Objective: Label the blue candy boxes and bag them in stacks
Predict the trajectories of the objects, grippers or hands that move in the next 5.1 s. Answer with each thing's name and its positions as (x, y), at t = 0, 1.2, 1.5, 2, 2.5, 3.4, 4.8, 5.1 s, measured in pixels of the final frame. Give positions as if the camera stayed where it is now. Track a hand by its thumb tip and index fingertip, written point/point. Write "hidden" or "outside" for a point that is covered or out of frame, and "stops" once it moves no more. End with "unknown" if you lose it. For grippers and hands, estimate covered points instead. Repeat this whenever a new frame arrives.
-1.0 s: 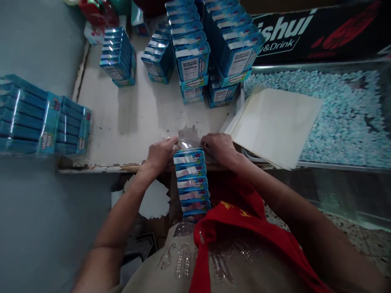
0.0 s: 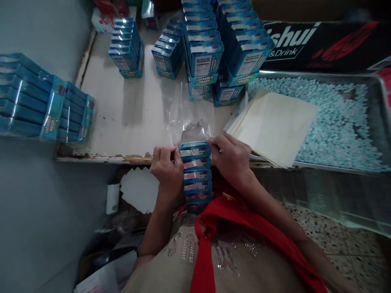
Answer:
tray of blue candy boxes: (197, 173) (195, 175) (200, 175) (197, 174) (197, 138) (197, 143) outside outside
clear plastic bag: (191, 118) (197, 121) (197, 118) (196, 159) (195, 135) (197, 141) outside outside
left hand: (173, 147)/(176, 154) (177, 160)/(179, 160) (185, 173)/(186, 173) (196, 209)/(197, 204) (195, 179)/(182, 165) (195, 173)/(186, 158) outside (81, 58)/(47, 58)
right hand: (213, 139)/(211, 149) (212, 159)/(208, 163) (221, 172)/(218, 177) (227, 207)/(230, 210) (211, 176)/(214, 157) (211, 170)/(209, 168) outside (183, 156)/(172, 149)

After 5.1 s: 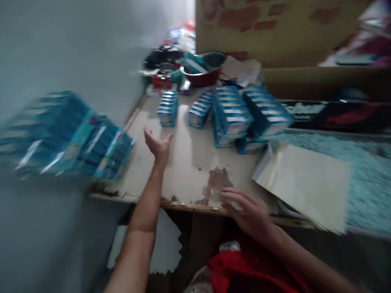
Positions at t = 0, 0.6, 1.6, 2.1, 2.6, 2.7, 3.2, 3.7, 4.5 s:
tray of blue candy boxes: (168, 108) (170, 131) (223, 204) (242, 218) (238, 222) (228, 222) (228, 222) (228, 222) (226, 216)
clear plastic bag: hidden hidden hidden hidden (200, 169) (194, 164) (204, 157) (219, 169) (215, 165)
left hand: (151, 120)/(127, 118) (182, 151)/(156, 132) (229, 235)/(223, 221) (256, 288)/(221, 226) (221, 260)/(213, 230) (197, 223)/(195, 215) (196, 167)/(197, 169) (202, 182)/(200, 186) (204, 190)/(206, 194)
right hand: (224, 204)/(217, 196) (301, 201)/(294, 196) unknown

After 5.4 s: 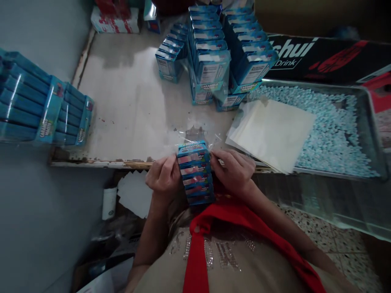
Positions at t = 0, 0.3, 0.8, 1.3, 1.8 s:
clear plastic bag: (195, 118) (178, 115) (187, 122) (182, 124) (196, 122)
left hand: (176, 159)/(178, 158) (178, 173)/(181, 174) (175, 160)/(175, 159) (173, 160)/(178, 160) (184, 171)/(184, 172)
right hand: (212, 156)/(208, 155) (214, 169)/(209, 165) (209, 152)/(212, 151) (207, 152)/(209, 155) (215, 168)/(216, 172)

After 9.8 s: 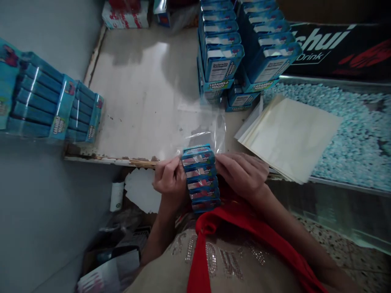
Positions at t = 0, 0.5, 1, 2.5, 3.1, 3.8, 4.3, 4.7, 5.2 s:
tray of blue candy boxes: (201, 178) (199, 177) (199, 179) (198, 179) (208, 183) (204, 184) (201, 181) (203, 182) (205, 179)
clear plastic bag: (199, 130) (189, 120) (199, 122) (191, 117) (207, 131) (204, 132) (200, 128) (202, 131) (205, 157)
left hand: (177, 162)/(179, 163) (176, 160)/(178, 162) (181, 160)/(183, 160) (182, 168)/(182, 169) (194, 174)/(190, 180) (189, 187)/(189, 184) (185, 168)/(187, 167) (191, 172)/(190, 178) (196, 200)/(194, 206)
right hand: (216, 161)/(211, 163) (214, 156)/(208, 160) (220, 159)/(212, 159) (217, 160)/(217, 165) (228, 173)/(230, 179) (223, 189)/(223, 190) (219, 165)/(220, 169) (222, 170)/(222, 177) (229, 201)/(231, 204)

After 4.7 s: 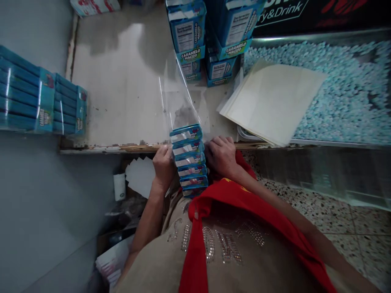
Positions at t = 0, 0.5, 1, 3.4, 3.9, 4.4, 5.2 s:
tray of blue candy boxes: (189, 160) (194, 159) (190, 138) (61, 115) (67, 107) stops
tray of blue candy boxes: (187, 28) (187, 28) (187, 28) (187, 28) (187, 28) (187, 28) (125, 46)
clear plastic bag: (182, 110) (191, 138) (190, 135) (60, 115) (66, 110) stops
left hand: (175, 151)/(176, 158) (185, 178)/(185, 184) (179, 169)/(181, 177) (43, 124)/(30, 120) (153, 91)/(148, 81) (165, 69)/(131, 43) (118, 56)/(89, 38)
right hand: (205, 145)/(207, 153) (217, 175)/(219, 178) (210, 168)/(206, 154) (79, 121)/(90, 111) (230, 131)/(227, 131) (180, 114)/(177, 117) (203, 128)/(197, 130)

